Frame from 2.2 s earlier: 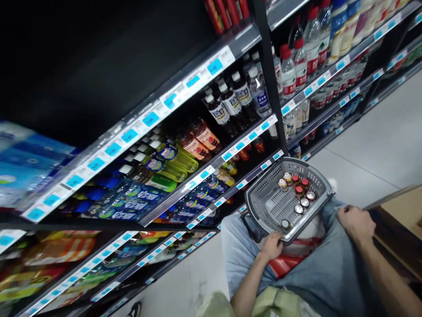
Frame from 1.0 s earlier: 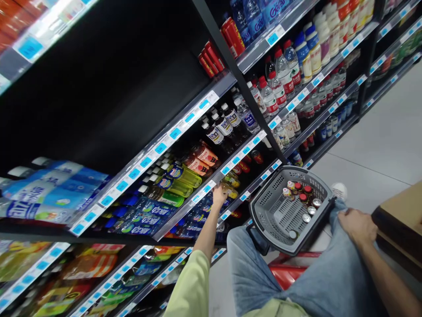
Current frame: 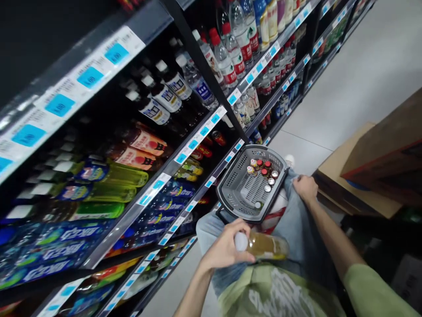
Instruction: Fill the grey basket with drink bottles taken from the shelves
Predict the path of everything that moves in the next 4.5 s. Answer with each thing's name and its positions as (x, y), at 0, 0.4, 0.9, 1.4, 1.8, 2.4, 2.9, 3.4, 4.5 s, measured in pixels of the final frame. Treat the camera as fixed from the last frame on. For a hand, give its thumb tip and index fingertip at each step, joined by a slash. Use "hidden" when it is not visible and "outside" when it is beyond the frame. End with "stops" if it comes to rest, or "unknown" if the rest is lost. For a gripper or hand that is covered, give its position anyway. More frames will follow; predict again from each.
amber drink bottle with yellow label and white cap: (262, 246) (287, 264) (299, 251) (301, 249) (300, 248) (300, 247) (300, 247) (300, 246) (282, 241)
left hand: (259, 261)/(247, 242) (291, 277)/(287, 253) (307, 245)/(305, 230) (295, 220)/(306, 230) (294, 219)/(307, 228) (296, 217)/(307, 226) (295, 218)/(306, 228) (300, 229)/(304, 223) (280, 228)/(288, 223)

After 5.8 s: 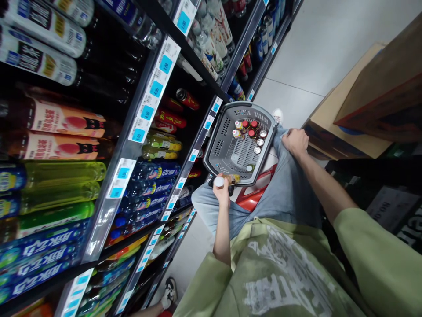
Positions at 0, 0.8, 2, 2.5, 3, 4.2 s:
amber drink bottle with yellow label and white cap: (225, 182) (238, 174) (242, 166) stops
left hand: (226, 177)/(221, 176) (236, 176)/(235, 173) (243, 168)/(242, 166) (248, 178)/(250, 180) (248, 186)/(250, 180) unknown

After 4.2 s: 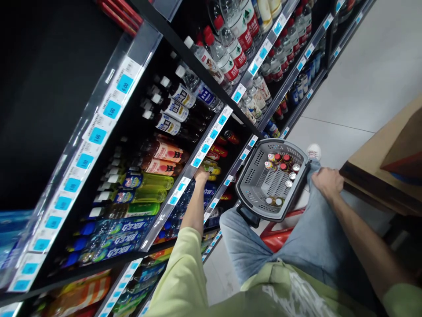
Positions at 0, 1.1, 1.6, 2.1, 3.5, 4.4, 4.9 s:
yellow-green drink bottle with white cap: hidden (281, 215) (305, 272) (328, 265) (335, 257) (334, 256) (337, 260)
right hand: (317, 172)/(321, 174) (317, 172)/(322, 172) (319, 170)/(321, 171) (319, 169)/(321, 170) (320, 165)/(325, 167) stops

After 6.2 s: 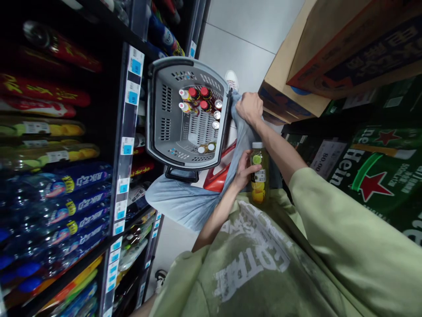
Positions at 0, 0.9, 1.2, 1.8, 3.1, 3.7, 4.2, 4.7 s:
yellow-green drink bottle with white cap: (259, 173) (258, 173) (256, 173) (255, 174) (253, 174) (253, 174) (252, 175) (248, 174)
left hand: (260, 164)/(255, 153) (263, 165)/(258, 149) (254, 163)/(253, 148) (254, 165)/(253, 150) (250, 164)/(253, 150) (248, 164)/(251, 151) (245, 163)/(251, 151) (238, 158)/(250, 149)

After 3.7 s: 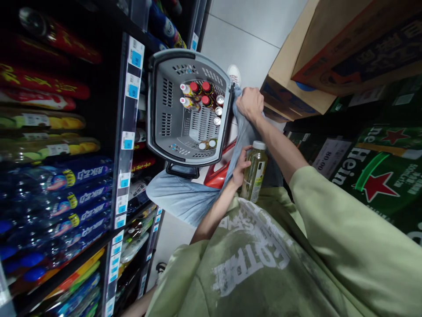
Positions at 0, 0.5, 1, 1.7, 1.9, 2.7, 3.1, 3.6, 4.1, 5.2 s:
yellow-green drink bottle with white cap: (254, 172) (253, 172) (249, 171) (192, 171) (185, 168) (183, 153) (192, 139) (212, 141) (213, 141) (211, 146)
left hand: (249, 161)/(252, 148) (246, 160)/(252, 148) (239, 155)/(251, 146) (175, 158)/(180, 154) (172, 157)/(172, 156) (173, 147)/(168, 149) (192, 135)/(183, 133) (215, 137)/(210, 134) (215, 140)/(213, 134) (216, 164)/(216, 157)
right hand: (234, 92)/(241, 93) (234, 92)/(243, 93) (237, 90)/(245, 94) (242, 95)/(247, 99) (243, 98)/(247, 99) (244, 100)/(247, 99) (244, 100)/(247, 99) (243, 99)/(246, 100) (243, 98)/(247, 99) (242, 103)/(246, 102)

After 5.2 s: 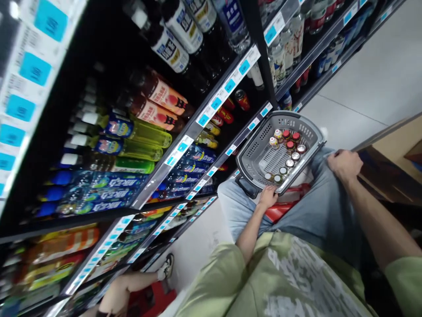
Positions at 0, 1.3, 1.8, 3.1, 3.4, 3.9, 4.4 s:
yellow-green drink bottle with white cap: (206, 141) (207, 141) hidden (334, 250) (330, 230) (338, 232) (336, 229)
left hand: (277, 194)/(279, 188) (204, 143)/(198, 139) unknown

